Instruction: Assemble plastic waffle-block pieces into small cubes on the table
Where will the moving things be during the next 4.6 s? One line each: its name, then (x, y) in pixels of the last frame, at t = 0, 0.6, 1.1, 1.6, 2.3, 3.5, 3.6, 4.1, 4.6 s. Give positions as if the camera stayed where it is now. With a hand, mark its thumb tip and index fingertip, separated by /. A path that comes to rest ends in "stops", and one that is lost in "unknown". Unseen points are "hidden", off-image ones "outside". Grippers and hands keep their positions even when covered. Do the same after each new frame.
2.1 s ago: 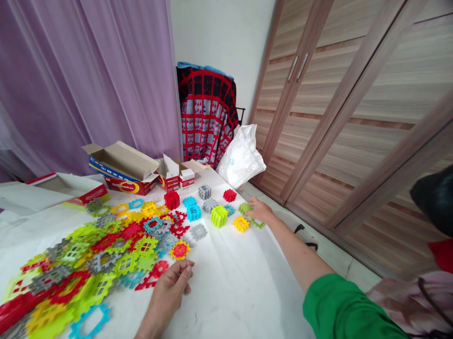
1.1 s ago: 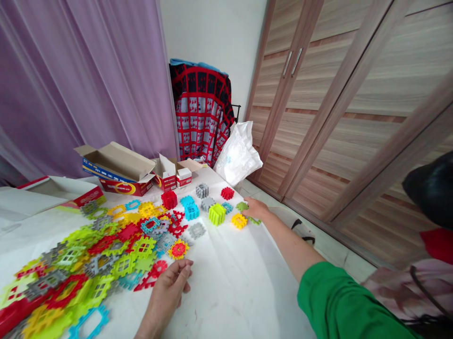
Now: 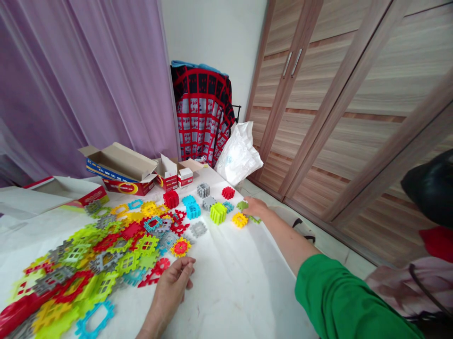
left hand: (196, 262)/(194, 262) (195, 263)/(195, 263) (194, 264)/(195, 262) (194, 264)/(195, 262) (194, 265)/(195, 263) (148, 291)/(151, 283) stops
right hand: (243, 213)/(243, 202) (232, 205)/(227, 200) (212, 229)/(209, 218) (212, 230)/(212, 219) (246, 208)/(244, 200) (226, 233)/(218, 233) (230, 225)/(222, 226) (226, 219)/(221, 220) (235, 208)/(229, 203)

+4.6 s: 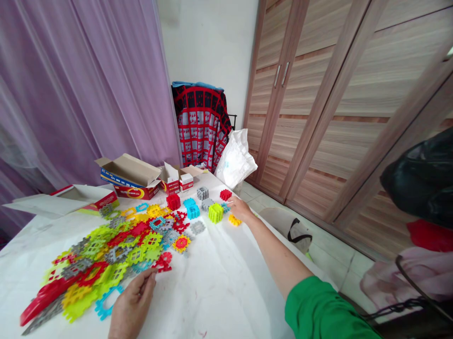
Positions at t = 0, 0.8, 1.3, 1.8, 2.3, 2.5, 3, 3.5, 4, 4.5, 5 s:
olive green window tile: (95, 246) (95, 246) (95, 246) (95, 246) (95, 246) (95, 246) (95, 246) (95, 246) (95, 246) (95, 246) (81, 249)
left hand: (154, 278)/(155, 274) (154, 278)/(155, 274) (154, 277)/(156, 273) (153, 276)/(155, 273) (153, 281)/(156, 291) (151, 281)/(154, 296) (146, 278)/(153, 294) (147, 280)/(153, 292) (134, 292)/(150, 300) (117, 270)/(122, 281) (99, 254)/(98, 254)
right hand: (231, 208)/(226, 204) (225, 212)/(222, 205) (226, 211)/(223, 205) (195, 249)/(192, 255) (196, 248)/(194, 251) (197, 247)/(194, 251) (197, 247)/(195, 252) (197, 247)/(196, 251) (197, 250)/(197, 255) (192, 237)/(193, 242) (190, 242)/(191, 248)

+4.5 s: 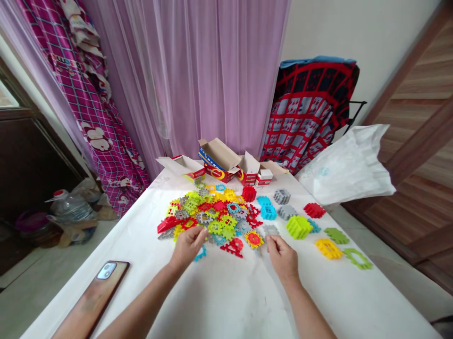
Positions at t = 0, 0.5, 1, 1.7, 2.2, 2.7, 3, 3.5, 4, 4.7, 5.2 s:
olive green window tile: (190, 206) (185, 201) (224, 226) (244, 245) (241, 244) (248, 256) (288, 254) (360, 254) (357, 253) stops
left hand: (207, 230)/(206, 240) (194, 210)/(193, 209) (220, 227)/(215, 233) (239, 243)/(236, 245) (237, 239)/(232, 249) (247, 248)/(239, 257) (246, 249)/(243, 254) (248, 249)/(243, 252) (248, 249)/(243, 252) stops
right hand: (268, 237)/(265, 241) (266, 242)/(262, 246) (263, 243)/(259, 246) (252, 246)/(250, 245) (245, 261)/(247, 236) (251, 267)/(242, 246) (295, 267)/(282, 243) (369, 262)/(348, 243) unknown

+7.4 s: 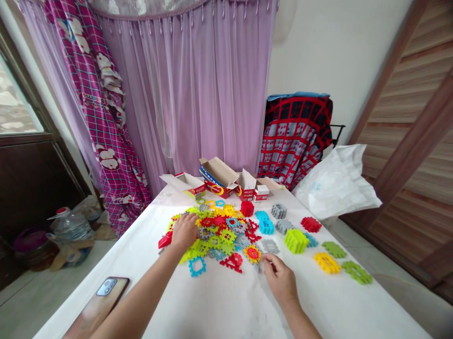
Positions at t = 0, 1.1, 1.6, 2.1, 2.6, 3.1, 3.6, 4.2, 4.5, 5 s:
olive green frame tile: (193, 214) (228, 245) (235, 255) (254, 252) (282, 269) (283, 270) (360, 268) (354, 267) stops
left hand: (197, 225)/(202, 219) (231, 252)/(227, 248) (214, 250)/(214, 251) (215, 254)/(216, 253) (216, 256)/(217, 254) (217, 257)/(217, 255) (219, 259)/(218, 255) stops
right hand: (266, 261)/(261, 259) (265, 259)/(260, 255) (231, 256)/(239, 242) (257, 262)/(252, 236) (288, 284)/(277, 257) (288, 283)/(278, 266) (380, 286)/(353, 262) (365, 278)/(347, 260) (366, 279)/(346, 261) (372, 278)/(344, 260)

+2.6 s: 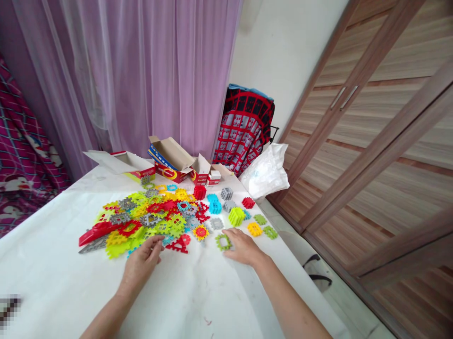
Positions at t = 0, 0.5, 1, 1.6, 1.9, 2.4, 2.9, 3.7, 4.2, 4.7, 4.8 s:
olive green frame tile: (224, 242) (224, 242) (273, 231) stops
right hand: (227, 253)/(221, 233) (227, 252)/(221, 240) (281, 239)/(270, 227) (275, 236)/(267, 226) (275, 237)/(266, 227) (278, 236)/(265, 227) (280, 236)/(265, 224) (278, 238)/(264, 226) (276, 239)/(265, 228) (280, 232)/(268, 221) (278, 229)/(267, 220)

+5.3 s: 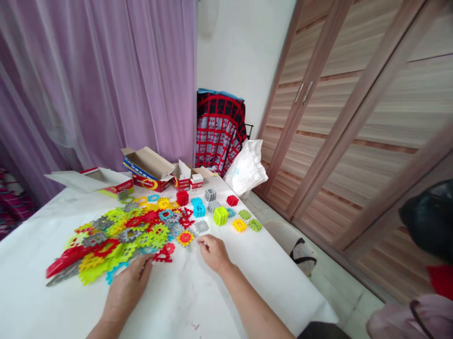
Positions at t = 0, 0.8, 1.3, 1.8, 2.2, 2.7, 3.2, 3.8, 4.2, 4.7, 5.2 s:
lime green square tile: (159, 233) (159, 233) (157, 233) (175, 245) (181, 249) (185, 249) (184, 247) (185, 252) (197, 246) (224, 210) (223, 212)
left hand: (150, 263)/(154, 259) (155, 260)/(159, 253) (160, 235)/(157, 240) (179, 250)/(175, 256) (177, 244)/(177, 246) (180, 248)/(179, 256) (179, 246)/(178, 263) (178, 247)/(177, 259) (182, 251)/(183, 257) stops
right hand: (203, 246)/(196, 245) (199, 243)/(193, 244) (198, 243)/(193, 244) (190, 243)/(187, 240) (188, 245)/(187, 241) (190, 244)/(188, 240) (189, 247)/(187, 235) (186, 258)/(183, 238) (202, 249)/(195, 233) (228, 214)/(220, 205) (229, 216)/(220, 207)

